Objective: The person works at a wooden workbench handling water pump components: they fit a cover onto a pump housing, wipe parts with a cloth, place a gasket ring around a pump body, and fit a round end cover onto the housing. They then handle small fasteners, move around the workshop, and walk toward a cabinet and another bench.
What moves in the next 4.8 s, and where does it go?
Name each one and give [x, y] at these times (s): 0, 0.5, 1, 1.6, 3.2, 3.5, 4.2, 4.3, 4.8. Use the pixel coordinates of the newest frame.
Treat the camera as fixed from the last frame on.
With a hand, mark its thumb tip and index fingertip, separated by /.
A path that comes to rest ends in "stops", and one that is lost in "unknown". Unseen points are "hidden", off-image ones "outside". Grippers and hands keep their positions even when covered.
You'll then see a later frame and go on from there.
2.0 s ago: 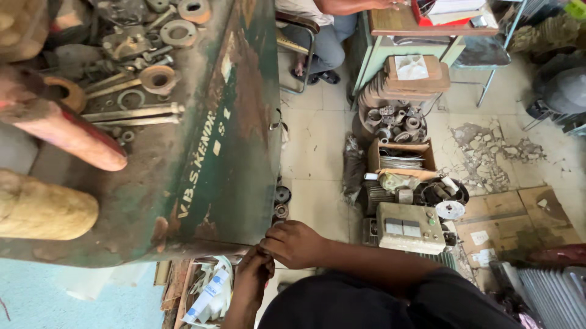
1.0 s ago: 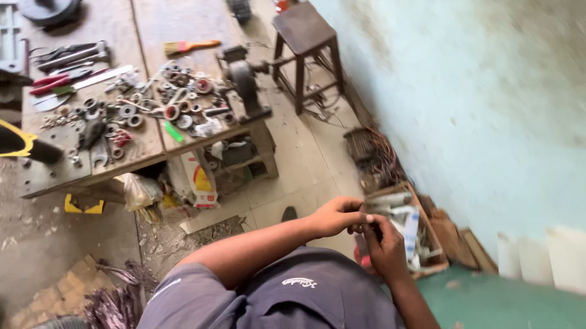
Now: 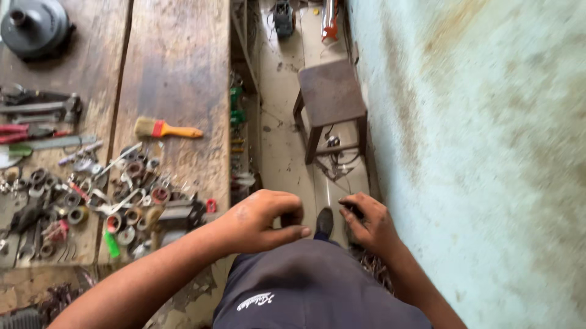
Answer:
small dark metal fastener: [353, 210] [340, 126] [285, 36] outside hidden hidden outside outside hidden
left hand: [306, 236]/[290, 225] [267, 128]/[256, 128] [228, 49]/[223, 57] outside outside unknown
right hand: [343, 211]/[343, 202] [331, 132]/[330, 125] [280, 45]/[279, 40] outside outside outside outside outside [332, 86]/[337, 90]

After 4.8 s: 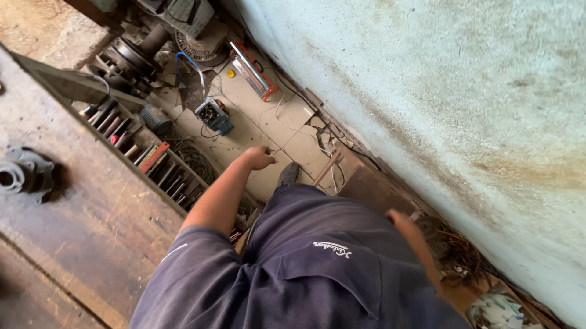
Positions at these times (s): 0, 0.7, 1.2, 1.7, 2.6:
left hand: [280, 161]/[271, 152] [289, 149]/[283, 146] [304, 186]/[296, 182] [330, 210]/[321, 206] [345, 197]/[335, 191]
right hand: [381, 226]/[382, 218] [385, 252]/[386, 250] [405, 256]/[404, 251] [425, 278]/[423, 275] [431, 296]/[429, 295]

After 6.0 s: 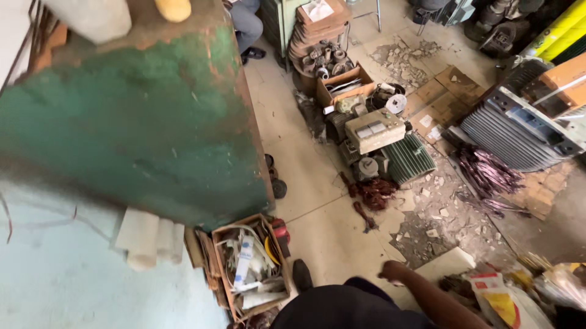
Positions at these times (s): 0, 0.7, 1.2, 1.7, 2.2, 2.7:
left hand: [254, 300]/[243, 300] [327, 131]/[342, 142] [264, 77]/[293, 66] [266, 91]/[278, 90] [281, 101]/[276, 109] [327, 102]/[317, 117]
right hand: [383, 284]/[371, 275] [345, 145]/[344, 132] [310, 91]/[306, 65] [310, 110]/[307, 108] [285, 112]/[280, 110] [295, 127]/[291, 133]

